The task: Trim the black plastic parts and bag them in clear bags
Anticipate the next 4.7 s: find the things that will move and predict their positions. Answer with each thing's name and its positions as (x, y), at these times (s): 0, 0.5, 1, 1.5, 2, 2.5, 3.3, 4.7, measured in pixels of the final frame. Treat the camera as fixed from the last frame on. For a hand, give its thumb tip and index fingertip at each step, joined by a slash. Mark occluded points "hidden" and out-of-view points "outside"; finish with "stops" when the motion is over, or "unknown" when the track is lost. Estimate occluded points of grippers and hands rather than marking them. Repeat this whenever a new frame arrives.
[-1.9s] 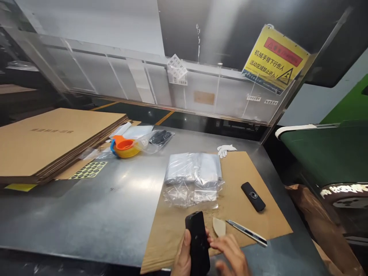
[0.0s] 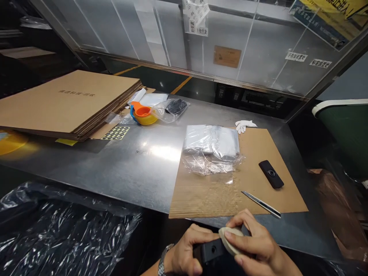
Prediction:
black plastic part: (213, 256) (211, 255) (208, 226) (212, 228) (208, 234) (207, 216) (208, 215) (209, 236)
beige rubbing block: (231, 241) (221, 249) (220, 218) (228, 213) (212, 216) (205, 242) (235, 198) (236, 191)
left hand: (204, 272)/(223, 259) outside/(221, 263) (195, 209)/(210, 198) (207, 197)/(220, 197) (209, 202)/(218, 194) (204, 192)/(208, 187) (202, 197)/(205, 190) (217, 213)/(221, 222)
right hand: (234, 261)/(218, 236) (231, 274)/(213, 246) (222, 232)/(218, 208) (235, 224)/(230, 208) (220, 224)/(211, 205) (207, 254)/(195, 237) (235, 203)/(235, 190) (238, 204)/(234, 208)

